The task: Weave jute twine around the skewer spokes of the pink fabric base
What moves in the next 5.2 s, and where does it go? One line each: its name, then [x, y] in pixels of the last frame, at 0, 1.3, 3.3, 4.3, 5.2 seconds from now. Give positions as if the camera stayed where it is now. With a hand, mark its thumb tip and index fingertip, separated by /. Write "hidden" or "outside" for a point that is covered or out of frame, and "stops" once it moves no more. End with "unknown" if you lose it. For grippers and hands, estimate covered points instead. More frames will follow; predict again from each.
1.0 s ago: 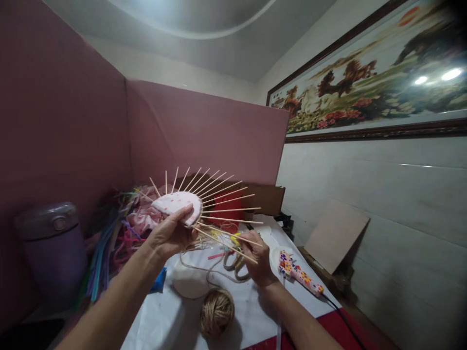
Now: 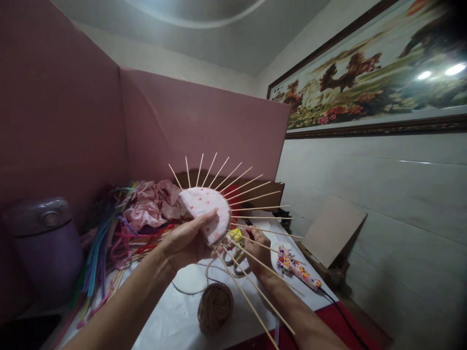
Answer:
pink dotted fabric base with skewer spokes: [207, 210] [179, 201] [193, 207] [187, 214] [186, 219]
jute twine strand: [238, 231] [245, 226] [229, 234] [217, 238] [213, 241]
left hand: [218, 216]/[223, 222] [198, 212]/[197, 212] [210, 209]/[211, 207] [205, 214]/[207, 212] [205, 219]/[208, 219]
right hand: [243, 230]/[240, 231] [263, 227]/[261, 225] [234, 238]/[229, 235] [216, 264]/[211, 239] [217, 266]/[208, 240]

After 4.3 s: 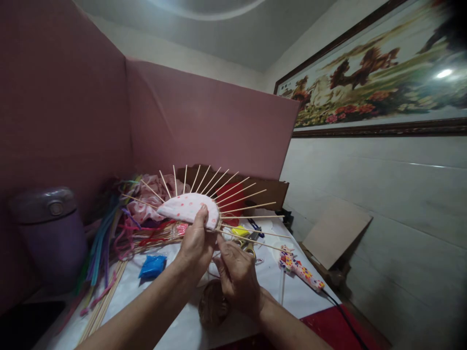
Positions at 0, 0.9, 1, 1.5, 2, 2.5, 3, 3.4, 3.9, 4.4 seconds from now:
pink dotted fabric base with skewer spokes: [190, 209] [189, 214] [188, 214] [184, 215] [184, 216] [185, 212] [213, 208] [213, 209] [215, 211] [207, 208]
jute twine strand: [220, 234] [215, 237] [216, 238] [213, 236] [211, 238] [210, 235] [227, 235] [229, 234] [239, 231] [240, 230]
left hand: [208, 209]/[210, 208] [207, 214]/[211, 215] [207, 214]/[210, 215] [204, 214]/[206, 215] [204, 215]/[206, 216] [203, 210]/[204, 211] [220, 215]/[225, 215] [221, 223]/[225, 220] [223, 225]/[226, 222] [215, 219]/[217, 220]
right hand: [218, 260]/[214, 235] [219, 262]/[211, 236] [219, 262]/[210, 237] [218, 262]/[210, 237] [216, 261]/[207, 239] [215, 265]/[205, 240] [227, 239]/[221, 231] [235, 229]/[229, 237] [245, 224]/[241, 230] [248, 228]/[245, 233]

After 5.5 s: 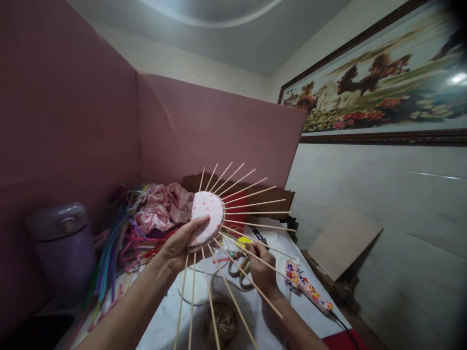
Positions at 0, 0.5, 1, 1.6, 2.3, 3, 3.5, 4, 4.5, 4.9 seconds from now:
pink dotted fabric base with skewer spokes: [207, 216] [225, 232] [204, 216] [196, 213] [205, 219] [233, 247] [231, 249] [214, 234] [204, 230] [205, 231]
jute twine strand: [239, 246] [246, 247] [246, 244] [251, 242] [248, 241] [254, 253] [254, 252] [257, 239] [265, 238] [266, 235]
left hand: [210, 221]/[216, 225] [229, 234]/[239, 241] [212, 226]/[214, 223] [204, 225]/[207, 223] [209, 224]/[213, 227] [236, 246]/[243, 247] [232, 243]/[240, 244] [217, 236]/[221, 233] [208, 233]/[210, 230] [209, 234]/[211, 232]
right hand: [248, 245]/[247, 252] [249, 244]/[247, 251] [260, 242]/[256, 245] [269, 245]/[267, 247] [261, 240]/[259, 246] [246, 249]/[244, 255] [245, 245]/[244, 249] [270, 240]/[266, 245] [284, 237]/[282, 242] [285, 234]/[282, 237]

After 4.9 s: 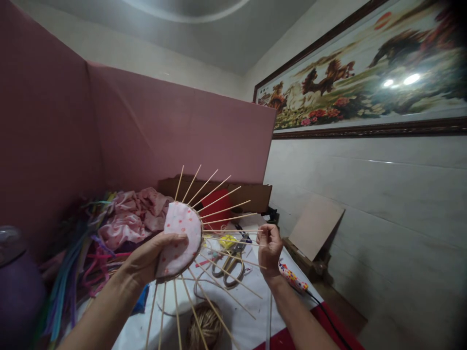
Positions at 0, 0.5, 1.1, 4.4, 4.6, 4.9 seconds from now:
pink dotted fabric base with skewer spokes: [181, 238] [170, 232] [175, 237] [217, 265] [205, 253] [176, 234]
jute twine strand: [245, 232] [235, 241] [238, 238] hidden [228, 248] [253, 228]
left hand: [186, 240]/[189, 238] [175, 233]/[178, 230] [180, 241]/[183, 238] [222, 248]/[226, 251] [209, 239]/[212, 240] [183, 223]/[181, 224]
right hand: [262, 228]/[261, 232] [248, 240]/[247, 242] [253, 232]/[252, 236] unknown

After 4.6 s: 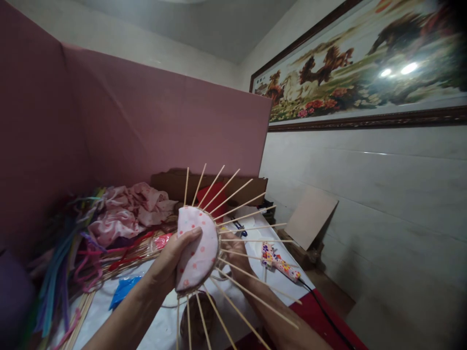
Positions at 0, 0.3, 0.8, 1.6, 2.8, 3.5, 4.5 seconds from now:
pink dotted fabric base with skewer spokes: [198, 247] [167, 229] [170, 228] [167, 237] [174, 234] [179, 239] [181, 241]
jute twine strand: [222, 241] [247, 221] [205, 223] [211, 223] [209, 235] [220, 229] [223, 230]
left hand: [202, 233]/[205, 234] [175, 218]/[172, 219] [177, 214]/[173, 213] [180, 225]/[170, 228] [174, 216]/[178, 213] [188, 230]/[182, 229] [187, 231]/[184, 231]
right hand: [228, 229]/[220, 233] [269, 211]/[266, 213] [214, 229]/[205, 226] [216, 228]/[210, 229] [221, 249]/[207, 235] [225, 232]/[218, 230] [229, 235]/[222, 234]

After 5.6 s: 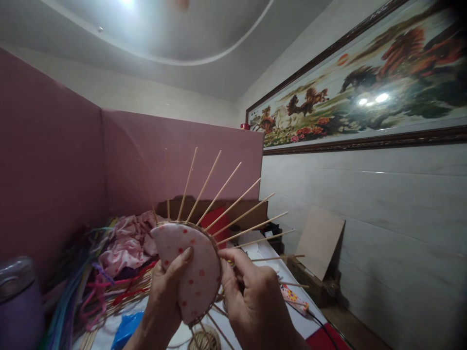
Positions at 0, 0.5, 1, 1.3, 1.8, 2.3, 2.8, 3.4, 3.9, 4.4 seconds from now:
pink dotted fabric base with skewer spokes: [191, 264] [177, 259] [191, 269] [186, 272] [188, 280] [184, 287] stops
jute twine strand: [221, 256] [254, 293] [210, 241] [210, 256] [213, 251] [212, 252] [214, 248] [217, 247] [216, 246] [213, 249]
left hand: [193, 250]/[192, 249] [176, 242]/[180, 236] [193, 249]/[205, 246] [192, 256]/[203, 256] [193, 267]/[199, 263] [191, 270]/[201, 262] [193, 271]/[197, 266] [191, 273]/[196, 266] [189, 271]/[194, 264] [189, 264]/[194, 262]
right hand: [225, 263]/[215, 256] [324, 269]/[321, 298] [206, 245]/[199, 237] [205, 259]/[207, 271] [213, 243]/[212, 250] [217, 241]/[213, 246] [216, 241]/[212, 247] [222, 237]/[218, 240] [222, 236]/[220, 241] [219, 239]/[218, 244]

